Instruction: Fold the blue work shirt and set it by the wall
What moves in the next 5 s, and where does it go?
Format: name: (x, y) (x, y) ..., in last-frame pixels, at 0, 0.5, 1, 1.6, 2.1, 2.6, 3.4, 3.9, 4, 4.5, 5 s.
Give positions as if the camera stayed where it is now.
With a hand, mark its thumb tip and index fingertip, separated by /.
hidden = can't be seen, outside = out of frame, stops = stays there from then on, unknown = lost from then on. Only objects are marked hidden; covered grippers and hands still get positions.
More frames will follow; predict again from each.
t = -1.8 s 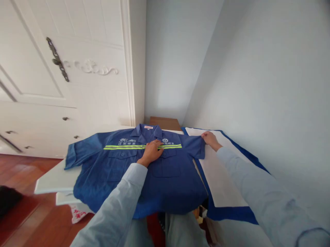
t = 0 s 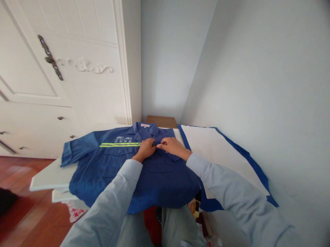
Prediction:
blue work shirt: (142, 167) (143, 168) (144, 168) (144, 168) (144, 168) (144, 168) (141, 170) (144, 171) (144, 171) stops
left hand: (155, 145)/(158, 142) (160, 147)/(163, 142) (162, 148)/(163, 143) (164, 147)/(164, 142) (169, 153)/(168, 146) (142, 145)/(139, 137) (71, 145)/(61, 145) (87, 144)/(77, 147) (83, 146)/(77, 149) (99, 132)/(99, 133) (113, 147)/(112, 139)
right hand: (158, 144)/(162, 146) (170, 156)/(171, 146) (167, 143)/(169, 134) stops

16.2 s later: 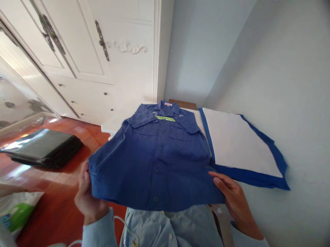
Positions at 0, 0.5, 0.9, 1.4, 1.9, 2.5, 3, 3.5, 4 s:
blue work shirt: (162, 148) (158, 141) (161, 135) (174, 114) (170, 122) (171, 121) (167, 119) (163, 120) (160, 127)
left hand: (89, 172)/(87, 165) (86, 164)/(80, 152) (105, 117)/(98, 113) (136, 81)/(135, 82) (144, 98)/(143, 100) (150, 101)/(147, 98) (146, 117)/(145, 113) (140, 118)/(140, 113) (137, 121)/(137, 118)
right hand: (214, 179)/(210, 173) (229, 158)/(220, 149) (227, 135)/(224, 135) (215, 98)/(212, 101) (196, 104)/(197, 108) (193, 106)/(195, 105) (185, 129)/(182, 124) (185, 129)/(183, 124) (181, 142)/(179, 132)

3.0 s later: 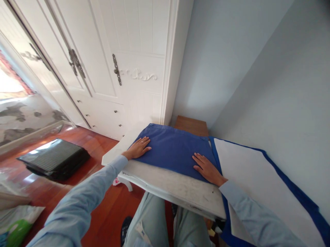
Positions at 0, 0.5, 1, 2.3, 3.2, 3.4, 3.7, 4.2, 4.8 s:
blue work shirt: (174, 150) (169, 150) (165, 161) (165, 165) stops
left hand: (151, 148)/(151, 140) (145, 149)/(145, 140) (140, 154)/(141, 147) (162, 144)/(158, 136) unknown
right hand: (193, 166)/(191, 157) (193, 166)/(191, 157) (188, 187)/(186, 170) (177, 148)/(179, 141) unknown

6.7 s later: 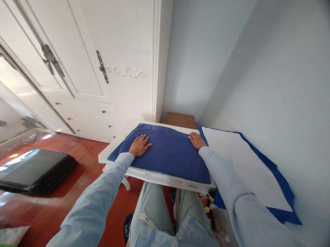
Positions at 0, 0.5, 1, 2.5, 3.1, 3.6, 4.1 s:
blue work shirt: (161, 152) (161, 152) (161, 152) (161, 151) (161, 154) (162, 157) (166, 157)
right hand: (188, 137)/(188, 134) (189, 137)/(189, 132) (200, 169)/(195, 170) (213, 175)/(193, 177) (199, 146)/(194, 148) (192, 146)/(192, 146) (194, 146)/(193, 145)

